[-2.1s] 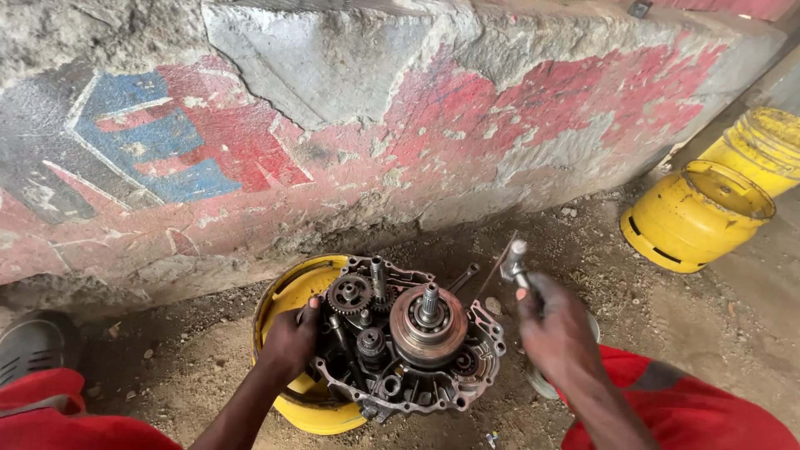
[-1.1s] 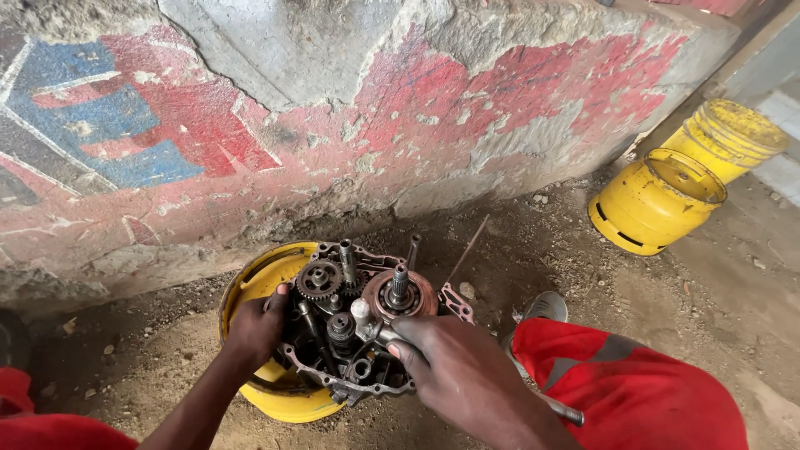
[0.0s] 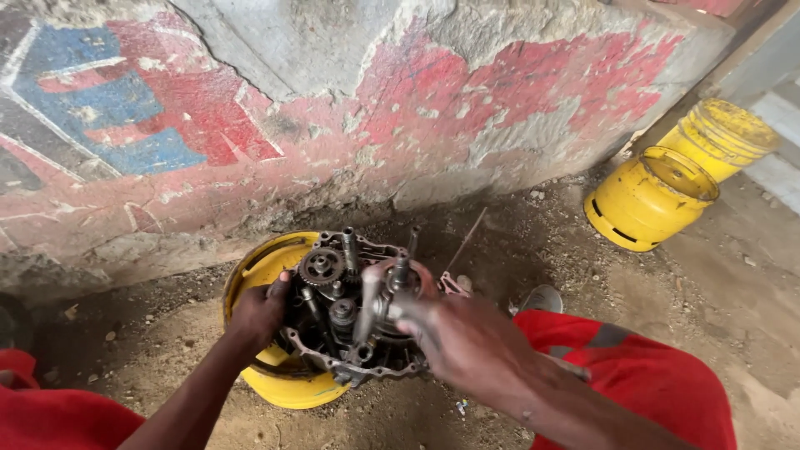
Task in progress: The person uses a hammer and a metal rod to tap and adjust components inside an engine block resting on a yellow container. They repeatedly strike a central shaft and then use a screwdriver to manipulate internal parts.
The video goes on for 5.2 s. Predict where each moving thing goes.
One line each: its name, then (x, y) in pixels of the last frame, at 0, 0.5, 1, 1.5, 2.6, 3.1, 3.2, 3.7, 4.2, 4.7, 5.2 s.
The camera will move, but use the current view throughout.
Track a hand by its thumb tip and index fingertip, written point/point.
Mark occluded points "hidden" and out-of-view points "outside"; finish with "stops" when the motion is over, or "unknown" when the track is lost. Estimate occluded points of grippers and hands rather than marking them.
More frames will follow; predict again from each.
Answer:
metal T-handle socket wrench: (402, 312) (404, 321) (411, 293) (401, 318) (392, 225) (389, 322) (394, 327) (410, 325) (461, 292) (486, 302) (501, 293)
left hand: (286, 271)/(290, 315) (291, 272)/(282, 302) (291, 270)/(287, 312) (280, 275)/(273, 317) (270, 275)/(270, 317) (271, 276)/(277, 318) (272, 274)/(278, 318) (274, 277)/(274, 324) (277, 276)/(267, 320) (277, 278)/(269, 319) (279, 278)/(273, 323)
right hand: (414, 322)/(390, 315) (424, 333)/(395, 297) (411, 315)/(354, 286) (439, 338)/(382, 299) (431, 264)/(393, 200) (418, 353)/(385, 305) (421, 349)/(384, 304) (428, 346)/(395, 306) (454, 313)/(460, 267) (484, 335)/(487, 280) (493, 332)/(507, 265)

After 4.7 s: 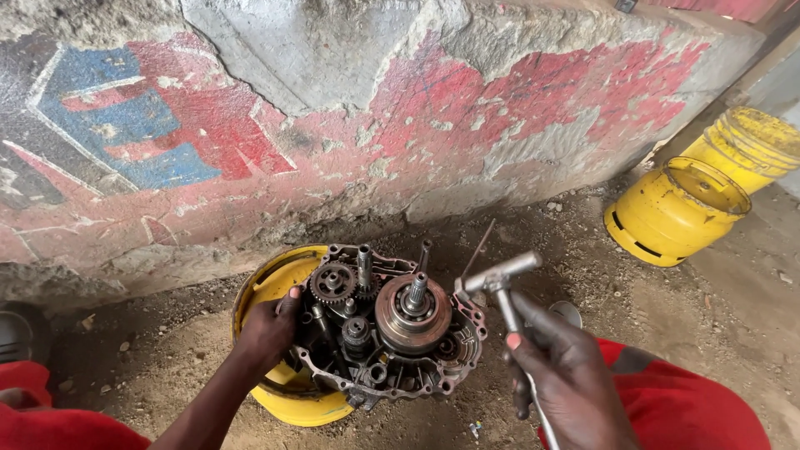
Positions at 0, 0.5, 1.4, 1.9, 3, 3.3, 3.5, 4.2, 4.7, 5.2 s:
metal T-handle socket wrench: (509, 315) (525, 306) (503, 188) (524, 155) (434, 240) (441, 241) (452, 251) (437, 258) (434, 258) (451, 244)
left hand: (297, 287)/(289, 327) (299, 287)/(293, 331) (300, 289)/(291, 330) (305, 287)/(296, 329) (310, 288)/(305, 333) (311, 289)/(304, 332) (311, 289)/(310, 333) (307, 289)/(307, 332) (303, 288)/(316, 313) (307, 289)/(318, 322)
right hand: (507, 348)/(510, 292) (517, 346)/(531, 277) (507, 213)/(500, 162) (527, 187)/(516, 137) (440, 258)/(438, 249) (447, 265)/(434, 234) (459, 275)/(441, 227) (439, 276)/(429, 258) (435, 274)/(438, 245) (443, 266)/(448, 238)

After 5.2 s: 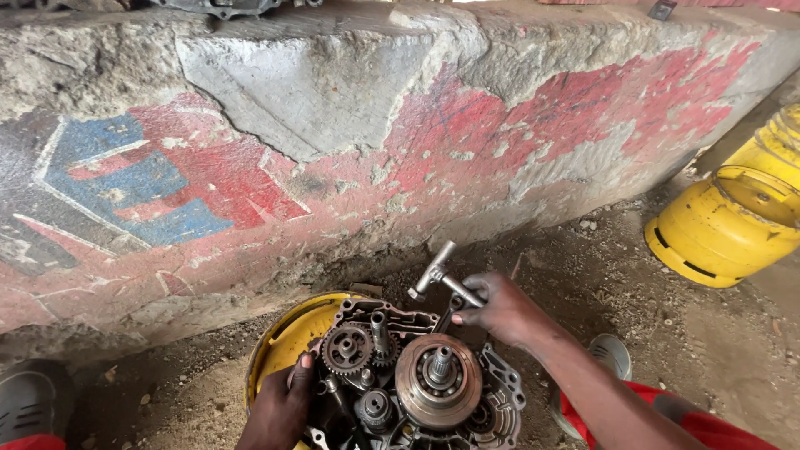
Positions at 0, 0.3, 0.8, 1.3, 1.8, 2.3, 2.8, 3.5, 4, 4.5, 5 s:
metal T-handle socket wrench: (465, 292) (483, 291) (552, 349) (529, 350) (532, 352) (532, 352) (533, 351) (536, 350) (534, 347) (533, 346) (534, 324)
crankshaft with round bearing and connecting rod: (439, 376) (439, 376) (439, 376) (439, 376) (458, 378) (463, 376) (462, 377) (473, 386) (470, 385) stops
left hand: (309, 354)/(323, 386) (312, 349)/(324, 393) (309, 345)/(316, 391) (472, 409)/(431, 334) (504, 421)/(440, 341) (495, 414)/(451, 335) (499, 425)/(449, 328) (496, 373)/(481, 352) (485, 368)/(467, 350) (476, 373)/(483, 354) (483, 371)/(469, 366)
right hand: (457, 319)/(463, 284) (478, 310)/(475, 292) (532, 343)/(519, 346) (509, 348)/(517, 374) (515, 350)/(517, 375) (514, 348)/(521, 376) (517, 346)/(516, 375) (519, 346)/(520, 374) (518, 349)/(519, 371) (517, 350)/(518, 373) (521, 323)/(514, 291)

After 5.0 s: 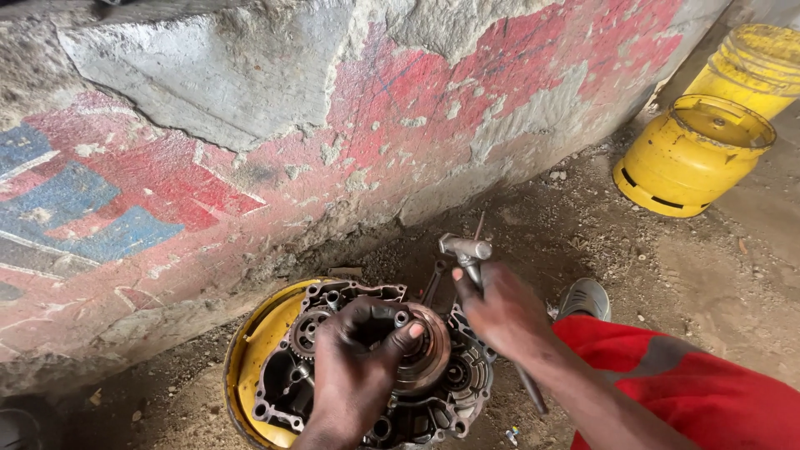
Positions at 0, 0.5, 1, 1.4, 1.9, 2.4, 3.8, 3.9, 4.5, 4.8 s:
left hand: (421, 326)/(406, 323) (420, 338)/(413, 299) (417, 330)/(415, 315) (438, 342)/(428, 317) (418, 332)/(403, 311) (425, 345)/(412, 311) (415, 327)/(399, 320) (410, 333)/(416, 317) (404, 333)/(413, 308) (412, 333)/(407, 308)
right hand: (462, 276)/(454, 246) (459, 284)/(465, 285) (462, 275)/(465, 282) (450, 283)/(472, 273) (462, 286)/(460, 292) (461, 280)/(461, 287) (453, 294)/(453, 269) (455, 293)/(452, 269) stops

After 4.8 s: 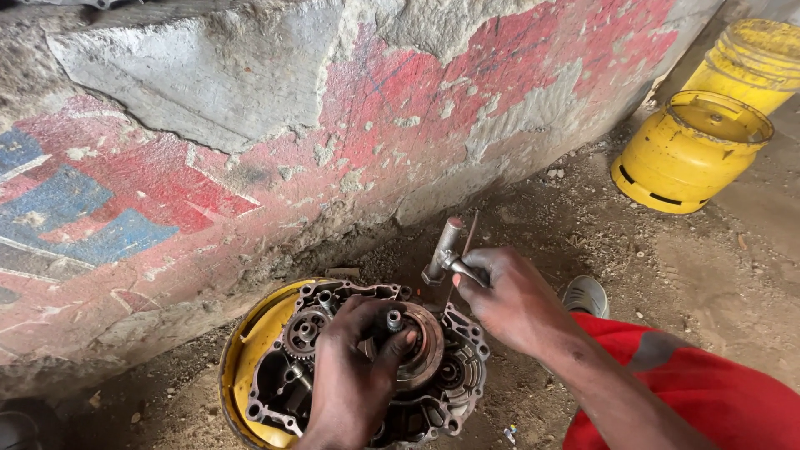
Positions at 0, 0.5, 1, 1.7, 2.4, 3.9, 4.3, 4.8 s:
metal T-handle socket wrench: (466, 271) (466, 270) (454, 284) (445, 293) (488, 300) (500, 281) (444, 356) (435, 294)
crankshaft with round bearing and connecting rod: (402, 345) (406, 347) (421, 345) (389, 341) stops
left hand: (412, 334)/(407, 309) (412, 340)/(411, 312) (404, 334)/(404, 301) (432, 391)/(384, 296) (430, 390)/(390, 300) (346, 339)/(319, 310) (358, 334)/(309, 294) (319, 314)/(314, 295)
right hand: (460, 289)/(457, 269) (459, 288)/(461, 262) (448, 297)/(445, 286) (450, 308)/(435, 309) (496, 315)/(484, 295) (511, 294)/(474, 256) (470, 380)/(444, 336) (471, 332)/(451, 264)

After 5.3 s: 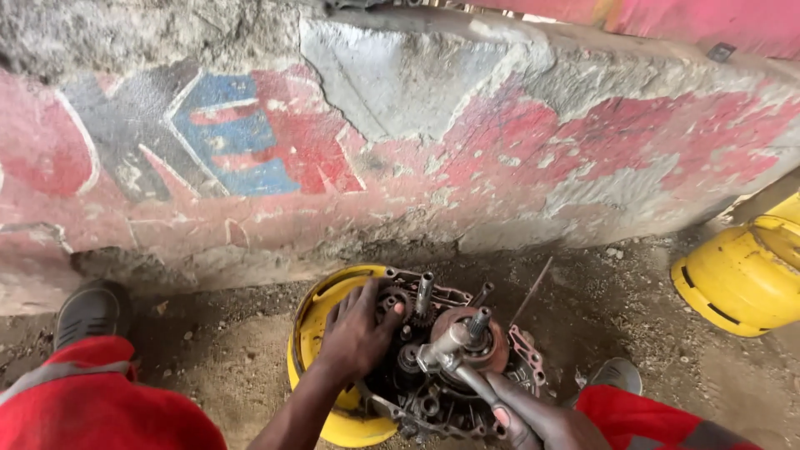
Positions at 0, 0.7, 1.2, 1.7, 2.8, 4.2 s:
metal T-handle socket wrench: (481, 386) (499, 378) (492, 358) (482, 422) (492, 388) (537, 311)
left hand: (402, 302)/(392, 286) (390, 301)/(380, 288) (390, 303)/(383, 290) (397, 302)/(389, 289) (384, 309)/(370, 289) (419, 314)/(399, 293)
right hand: (501, 411)/(492, 372) (524, 388)/(509, 362) (519, 383)/(512, 351) (512, 434)/(484, 406) outside/(504, 384) (523, 320)/(505, 339)

